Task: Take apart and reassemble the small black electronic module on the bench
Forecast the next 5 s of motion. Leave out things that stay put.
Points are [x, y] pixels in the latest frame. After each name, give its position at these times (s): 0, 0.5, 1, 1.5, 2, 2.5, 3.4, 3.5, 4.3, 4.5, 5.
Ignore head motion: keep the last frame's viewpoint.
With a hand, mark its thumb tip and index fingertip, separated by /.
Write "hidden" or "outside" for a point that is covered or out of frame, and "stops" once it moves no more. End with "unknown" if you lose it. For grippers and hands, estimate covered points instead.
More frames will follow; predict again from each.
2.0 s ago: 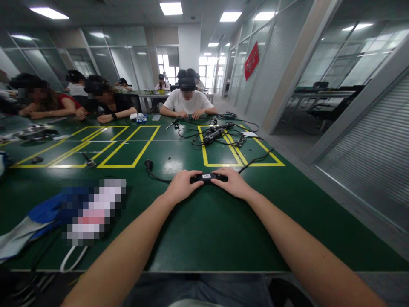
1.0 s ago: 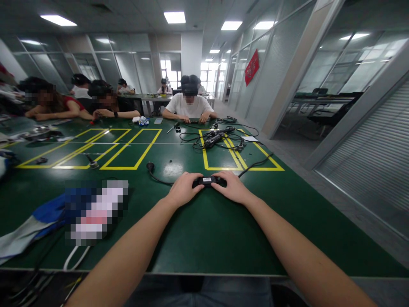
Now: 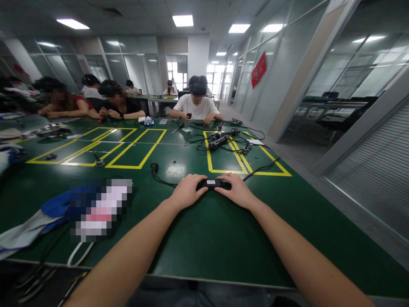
right hand: [214, 189]/[214, 181] [214, 189]/[214, 181] [214, 190]/[213, 181] [214, 189]/[214, 181] [213, 188]/[214, 181] [215, 188]/[213, 181] [224, 188]/[212, 178] [223, 188]/[212, 179] [218, 189]/[212, 180] [216, 186]/[213, 180] [216, 186]/[214, 180]

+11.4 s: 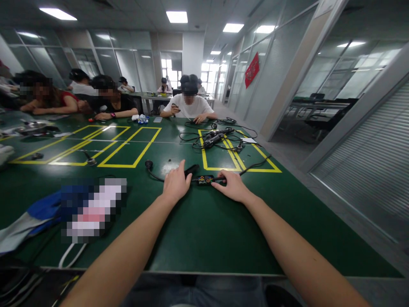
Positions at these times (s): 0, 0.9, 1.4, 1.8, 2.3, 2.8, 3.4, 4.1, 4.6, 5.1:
plain black casing half: [204, 183] [208, 159] [208, 159] [208, 159] [208, 159] [206, 162] [206, 180] [205, 183] stops
circuit board with black power cord: [205, 180] [206, 172] [205, 184] [206, 187] [210, 190] [211, 191] [207, 192] [210, 187] [206, 183] [205, 183]
left hand: [190, 174]/[184, 162] [192, 175]/[190, 176] [193, 182]/[189, 186] [196, 185]/[192, 191] [199, 189]/[194, 196] [201, 191]/[195, 197] [207, 195]/[197, 199] [204, 190]/[197, 194] [192, 183]/[191, 185] [191, 184]/[191, 185]
right hand: [211, 184]/[217, 181] [214, 176]/[217, 175] [213, 180]/[215, 182] [210, 175]/[208, 172] [201, 169]/[207, 160] [200, 165]/[203, 163] [203, 179]/[200, 180] [212, 175]/[207, 181] [218, 181]/[214, 181] [218, 181]/[213, 180]

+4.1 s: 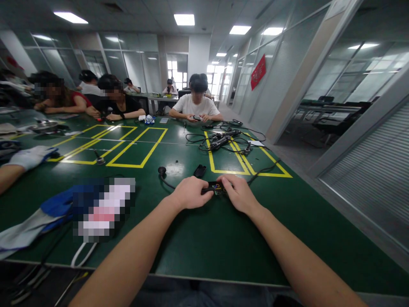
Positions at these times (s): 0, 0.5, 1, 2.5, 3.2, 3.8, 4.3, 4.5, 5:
black cover with white label: [199, 171] [199, 171] [199, 171] [199, 171] [199, 171] [200, 178] [203, 181] [208, 182] [210, 184]
circuit board with black power cord: [217, 189] [213, 185] [212, 186] [212, 185] [212, 184] [209, 186] [208, 188] [209, 189] [211, 188]
left hand: [212, 193]/[204, 197] [199, 185]/[198, 187] [198, 186]/[197, 187] [198, 186]/[204, 184] [200, 184]/[203, 187] [197, 179]/[193, 181] [196, 181]/[202, 178] [198, 186]/[207, 181] [205, 187]/[211, 184]
right hand: [220, 178]/[214, 184] [225, 184]/[221, 184] [225, 183]/[220, 182] [223, 185]/[218, 184] [222, 185]/[217, 185] [221, 186]/[216, 186] stops

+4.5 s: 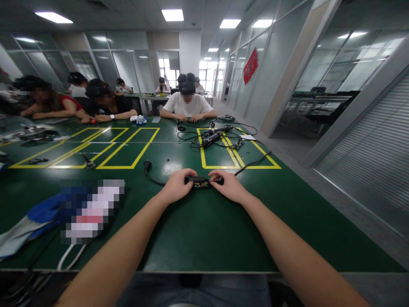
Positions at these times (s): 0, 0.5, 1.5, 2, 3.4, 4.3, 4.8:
left hand: [189, 183]/[198, 178] [196, 184]/[202, 180] [197, 186]/[208, 182] [199, 186]/[208, 182] [197, 190]/[202, 175] [198, 184]/[201, 178] [195, 183]/[199, 173]
right hand: [211, 183]/[205, 177] [210, 183]/[205, 178] [210, 183]/[203, 177] [205, 185]/[203, 178] [207, 190]/[204, 177] [206, 188]/[204, 175] [204, 187]/[212, 184]

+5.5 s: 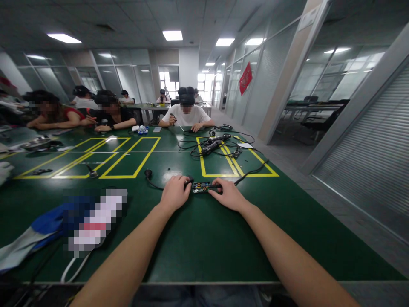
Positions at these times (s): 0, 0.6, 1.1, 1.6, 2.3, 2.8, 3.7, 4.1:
plain black casing half: [201, 190] [203, 178] [203, 178] [202, 180] [202, 182] [203, 187] stops
left hand: [190, 183]/[191, 182] [194, 187]/[194, 187] [182, 182]/[183, 177] [201, 194]/[199, 191] [200, 195]/[201, 182] [202, 198]/[201, 193] [190, 188]/[196, 186] [190, 189]/[195, 187]
right hand: [209, 191]/[211, 188] [215, 186]/[212, 182] [211, 194]/[206, 182] [210, 193]/[207, 177] [210, 194]/[204, 182] [211, 195]/[205, 187] [215, 186]/[211, 181] [214, 185]/[209, 182]

